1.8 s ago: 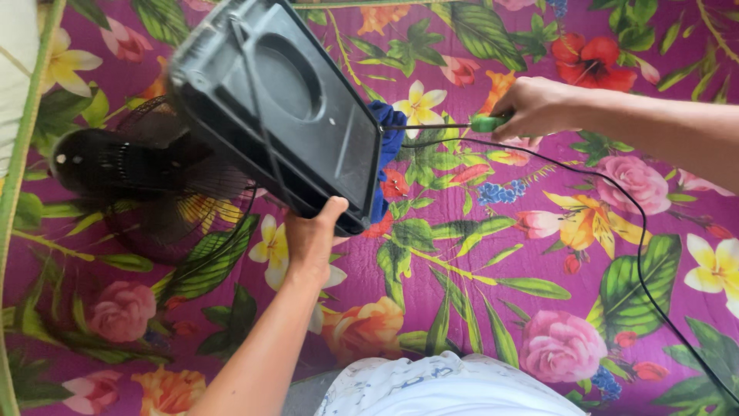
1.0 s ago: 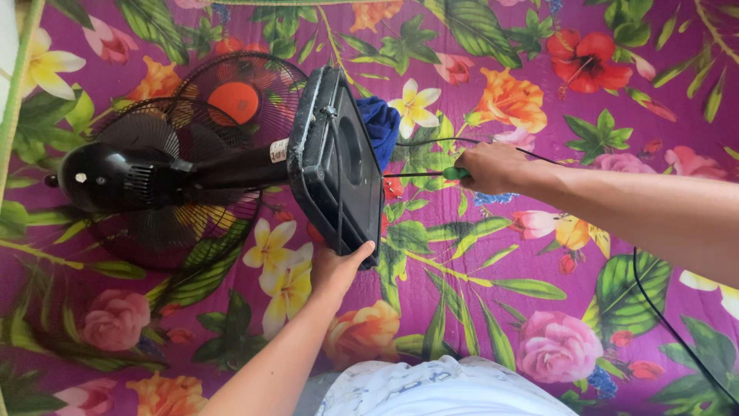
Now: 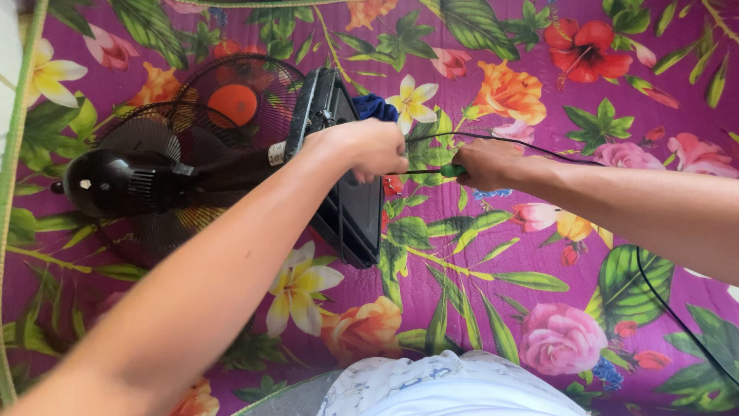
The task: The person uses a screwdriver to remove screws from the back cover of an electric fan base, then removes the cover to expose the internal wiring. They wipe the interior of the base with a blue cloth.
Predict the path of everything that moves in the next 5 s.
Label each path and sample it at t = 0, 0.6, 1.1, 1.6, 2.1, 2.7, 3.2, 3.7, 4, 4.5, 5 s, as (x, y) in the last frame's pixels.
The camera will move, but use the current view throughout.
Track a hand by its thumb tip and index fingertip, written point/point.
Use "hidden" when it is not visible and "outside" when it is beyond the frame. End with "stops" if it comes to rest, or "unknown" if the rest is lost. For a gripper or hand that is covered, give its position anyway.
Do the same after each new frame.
black electric fan: (219, 173) (222, 156) (208, 154) (205, 206) (173, 91) (173, 88) (176, 84) (176, 84) (176, 85) (176, 76) (185, 83)
green-handled screwdriver: (448, 171) (459, 174) (464, 175) (474, 153) (472, 161) (472, 166) (472, 167) (472, 166) (475, 168) (476, 180) (470, 180)
black plastic base cover: (360, 202) (366, 199) (359, 199) (304, 181) (269, 192) (269, 194) (270, 193) (270, 193) (271, 193) (265, 193) (266, 200)
left hand: (398, 167)/(386, 168) (379, 145)/(380, 128) (369, 133)/(369, 120) (343, 113)/(314, 89) (333, 132)/(294, 99) (334, 133)/(295, 102) (333, 132)/(296, 100) (334, 133)/(296, 99) (335, 133)/(298, 99) (335, 137)/(301, 97) (335, 144)/(300, 106)
right hand: (462, 182)/(463, 175) (475, 187)/(476, 182) (480, 187)/(480, 181) (485, 168)/(483, 150) (487, 177)/(482, 158) (488, 181)/(484, 160) (487, 182)/(484, 160) (487, 180)/(485, 160) (488, 182)/(484, 166) (489, 178)/(486, 193) (483, 197)/(478, 173)

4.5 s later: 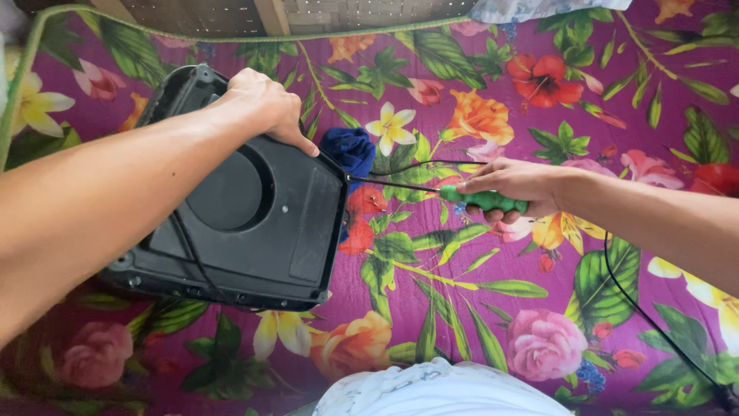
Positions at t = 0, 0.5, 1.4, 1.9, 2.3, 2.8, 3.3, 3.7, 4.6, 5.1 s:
black electric fan: (159, 106) (169, 112) (177, 117) (179, 118) (178, 118) (181, 117) (172, 117) (181, 135) (178, 122) (175, 122)
green-handled screwdriver: (448, 193) (442, 193) (442, 208) (442, 207) (440, 210) (444, 211) (445, 219) (437, 211) (443, 218) (447, 208)
black plastic base cover: (248, 214) (250, 221) (252, 227) (254, 228) (252, 225) (256, 228) (250, 227) (252, 239) (256, 230) (249, 230)
left hand: (314, 158)/(281, 122) (315, 165)/(281, 131) (312, 171)/(290, 143) (313, 172)/(293, 144) (313, 172)/(291, 145) (312, 171)/(291, 145) (310, 172)/(290, 146) (313, 183)/(294, 156) (310, 172)/(289, 148) (311, 177)/(289, 150)
right hand: (460, 190)/(458, 204) (456, 208)/(450, 187) (452, 219)/(454, 205) (459, 225)/(457, 207) (457, 211)/(455, 221) (457, 228)/(449, 204) (459, 210)/(461, 233) (450, 224)/(446, 204) (450, 235)/(442, 209) (458, 210)/(463, 223)

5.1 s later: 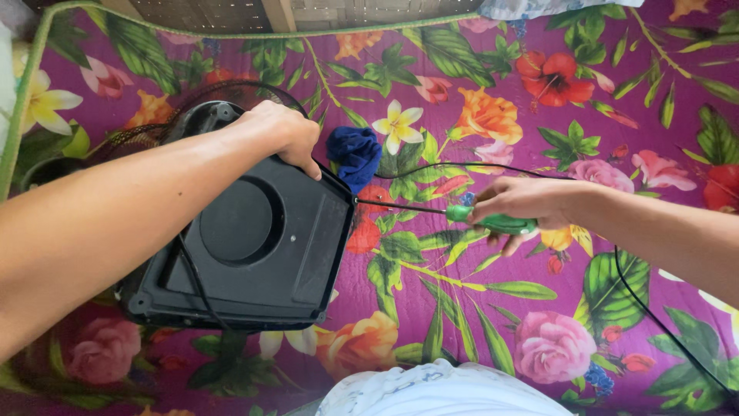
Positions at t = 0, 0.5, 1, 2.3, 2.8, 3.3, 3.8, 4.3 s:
right hand: (465, 215)/(470, 228) (466, 222)/(460, 203) (462, 206)/(471, 211) (458, 223)/(462, 209) (465, 207)/(456, 235) (460, 227)/(461, 209) (454, 211)/(459, 225) (453, 223)/(476, 220)

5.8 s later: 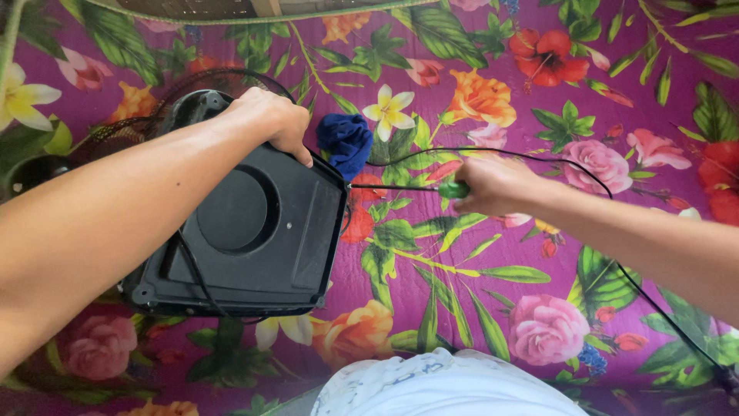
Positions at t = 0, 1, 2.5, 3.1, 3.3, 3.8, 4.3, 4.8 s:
black electric fan: (173, 118) (170, 119) (158, 133) (151, 138) (155, 136) (180, 133) (217, 237) (215, 206)
green-handled screwdriver: (447, 190) (443, 207) (433, 183) (355, 174) (358, 173) (404, 180) (416, 211) (375, 265)
black plastic base cover: (252, 224) (251, 224) (247, 231) (246, 235) (248, 232) (266, 229) (292, 207) (309, 233)
left hand: (308, 168)/(287, 138) (307, 166)/(284, 140) (302, 173)/(281, 144) (299, 173)/(281, 145) (300, 171)/(281, 145) (309, 171)/(294, 144) (313, 146)/(302, 118) (278, 103)/(266, 61)
right hand: (465, 206)/(470, 194) (446, 213)/(448, 213) (432, 206)/(435, 204) (342, 187)/(345, 192) (354, 188)/(347, 190) (395, 189)/(401, 196) (415, 218)/(416, 190) (279, 196)/(278, 197)

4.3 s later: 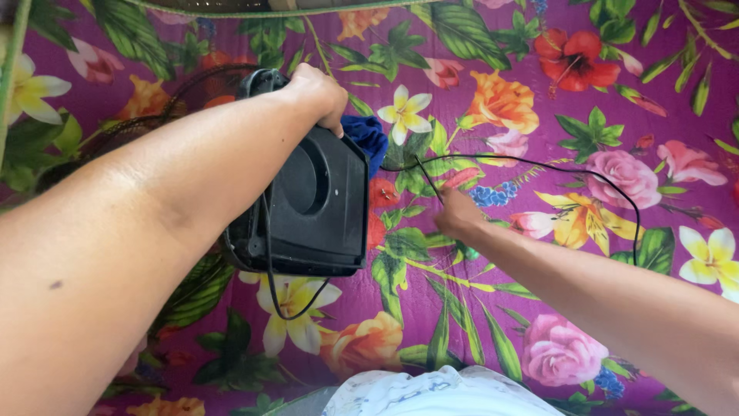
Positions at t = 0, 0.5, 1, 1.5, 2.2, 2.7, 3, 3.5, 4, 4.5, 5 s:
black electric fan: (240, 225) (243, 194) (181, 203) (186, 200) (188, 204) (189, 198) (199, 191) (270, 191) (238, 172) (222, 157) (205, 162)
green-handled screwdriver: (445, 206) (436, 251) (436, 251) (436, 251) (436, 251) (436, 251) (436, 251) hidden hidden hidden hidden
black plastic base cover: (314, 199) (324, 229) (302, 245) (294, 247) (313, 253) (384, 217) (422, 189) (443, 188) (424, 209) (414, 210) (414, 210)
left hand: (338, 138)/(327, 109) (310, 92)/(300, 50) (293, 154)/(274, 113) (290, 151)/(272, 113) (299, 154)/(323, 143) (323, 188)/(319, 203) (317, 200)/(297, 126) (276, 155)/(253, 103) (231, 107)/(207, 58) (206, 89)/(175, 36) (188, 103)/(153, 47)
right hand: (436, 214)/(438, 186) (307, 185)/(305, 187) (305, 163)/(313, 177) (334, 154)/(330, 164) (384, 157)/(380, 169) (440, 142)/(430, 155) (471, 133)/(464, 141) (514, 164)/(507, 165) (490, 202)/(484, 201) (417, 172)/(412, 147) (382, 171)/(378, 160)

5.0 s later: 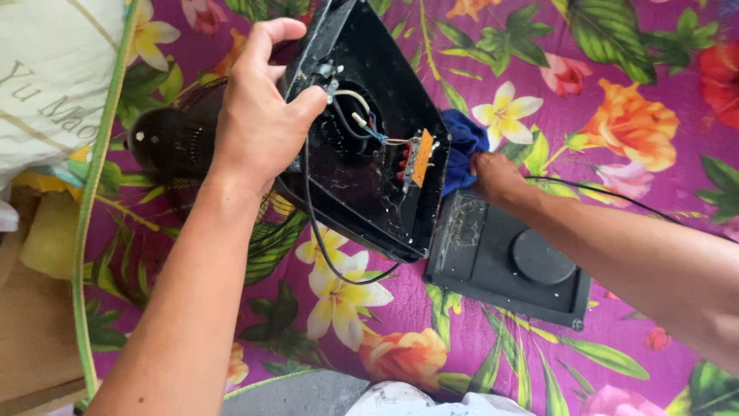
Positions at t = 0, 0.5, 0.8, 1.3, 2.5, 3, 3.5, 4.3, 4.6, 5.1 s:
black electric fan: (318, 156) (321, 151) (316, 159) (301, 149) (299, 134) (293, 133) (293, 141) (274, 142) (269, 141) (258, 147)
blue cloth: (462, 148) (470, 206) (464, 215) (472, 242) (460, 258) (461, 256) (488, 304) (425, 220) (412, 220) (365, 195)
left hand: (317, 94)/(299, 31) (308, 100)/(291, 39) (308, 114)/(288, 46) (252, 84)/(229, 8) (181, 61)/(172, 50) (363, 191)/(340, 164) (367, 201)/(372, 172) (352, 202)/(352, 183) (354, 206)/(353, 183) (355, 211)/(354, 192)
right hand: (478, 184)/(476, 170) (469, 187)/(470, 174) (449, 196)/(429, 196) (465, 186)/(437, 188) (461, 187)/(436, 190) (458, 198)/(439, 190) (475, 181)/(478, 183) (400, 200)/(384, 175) (388, 212)/(351, 156) (370, 202)/(296, 171)

